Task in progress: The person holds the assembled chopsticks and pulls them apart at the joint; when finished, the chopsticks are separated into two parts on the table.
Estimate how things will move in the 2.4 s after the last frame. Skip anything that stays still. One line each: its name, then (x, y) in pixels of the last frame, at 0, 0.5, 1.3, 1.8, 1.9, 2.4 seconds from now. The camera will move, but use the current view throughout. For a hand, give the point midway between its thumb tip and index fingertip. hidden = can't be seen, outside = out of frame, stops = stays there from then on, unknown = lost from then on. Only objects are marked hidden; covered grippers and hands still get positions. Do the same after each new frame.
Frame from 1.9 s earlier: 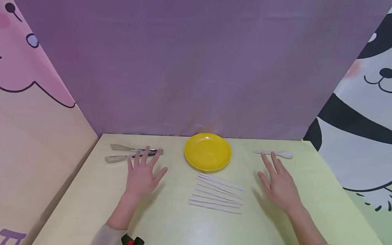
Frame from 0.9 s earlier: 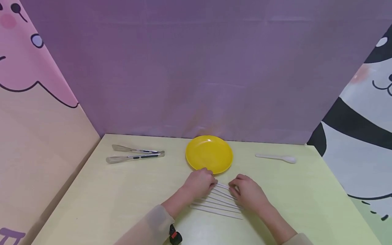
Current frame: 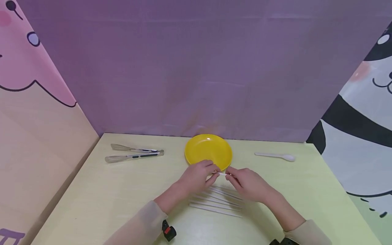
white chopstick handle half: (213, 173) (208, 178) (203, 182) (206, 181) (206, 180) hidden
white chopstick tip half: (232, 176) (228, 180) (223, 183) (225, 182) (226, 182) hidden
left hand: (225, 173) (220, 180) (211, 185) stops
right hand: (233, 177) (230, 182) (225, 186) (228, 185) (229, 185) unknown

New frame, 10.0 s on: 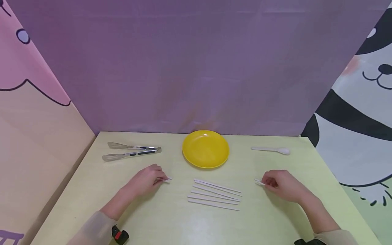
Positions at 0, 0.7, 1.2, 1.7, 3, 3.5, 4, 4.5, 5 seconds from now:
white chopstick handle half: (205, 182) (205, 182) (206, 182) (206, 180) (212, 169) (212, 173) (214, 174) (212, 169) (212, 168)
white chopstick tip half: (229, 189) (229, 189) (228, 189) (229, 184) (234, 171) (233, 175) (234, 175) (233, 170) (234, 168)
left hand: (173, 179) (192, 179) (216, 181) (216, 179) (221, 173) (221, 175) (223, 175) (220, 172) (220, 170)
right hand: (268, 182) (254, 181) (232, 187) (233, 181) (235, 175) (235, 178) (235, 177) (233, 174) (236, 172)

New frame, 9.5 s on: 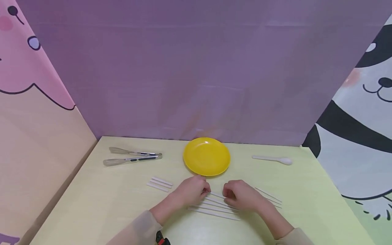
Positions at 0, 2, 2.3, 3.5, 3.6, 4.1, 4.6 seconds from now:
white chopstick handle half: (206, 192) (200, 183) (167, 183) (158, 191) stops
white chopstick tip half: (229, 199) (239, 176) (269, 167) (266, 205) (266, 205) (267, 206) (269, 207)
left hand: (216, 190) (208, 184) (180, 183) (170, 188) (170, 187) (194, 184) (214, 195)
right hand: (232, 195) (246, 176) (269, 171) (267, 200) (266, 201) (248, 193) (229, 198)

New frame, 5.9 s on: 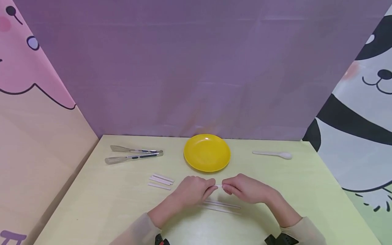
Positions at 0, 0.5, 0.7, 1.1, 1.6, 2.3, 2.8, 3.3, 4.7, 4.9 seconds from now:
white chopstick handle half: (209, 186) (173, 176) (163, 175) (161, 184) (160, 190) stops
white chopstick tip half: (230, 186) (279, 172) (285, 175) (281, 180) (269, 202) hidden hidden hidden hidden hidden
white chopstick handle half: (202, 198) (202, 198) (202, 198) (202, 198) (202, 198) (202, 198) (202, 198) (203, 200) (210, 183) (210, 181)
white chopstick tip half: (227, 204) (227, 204) (227, 204) (227, 204) (227, 204) (227, 204) (227, 204) (227, 204) (230, 183) (230, 181)
left hand: (219, 186) (185, 177) (176, 177) (174, 182) (174, 189) (177, 184) (206, 192) (215, 198) (218, 185) (218, 183)
right hand: (235, 188) (274, 174) (282, 176) (277, 177) (268, 197) (268, 194) (242, 197) (230, 201) (233, 185) (233, 183)

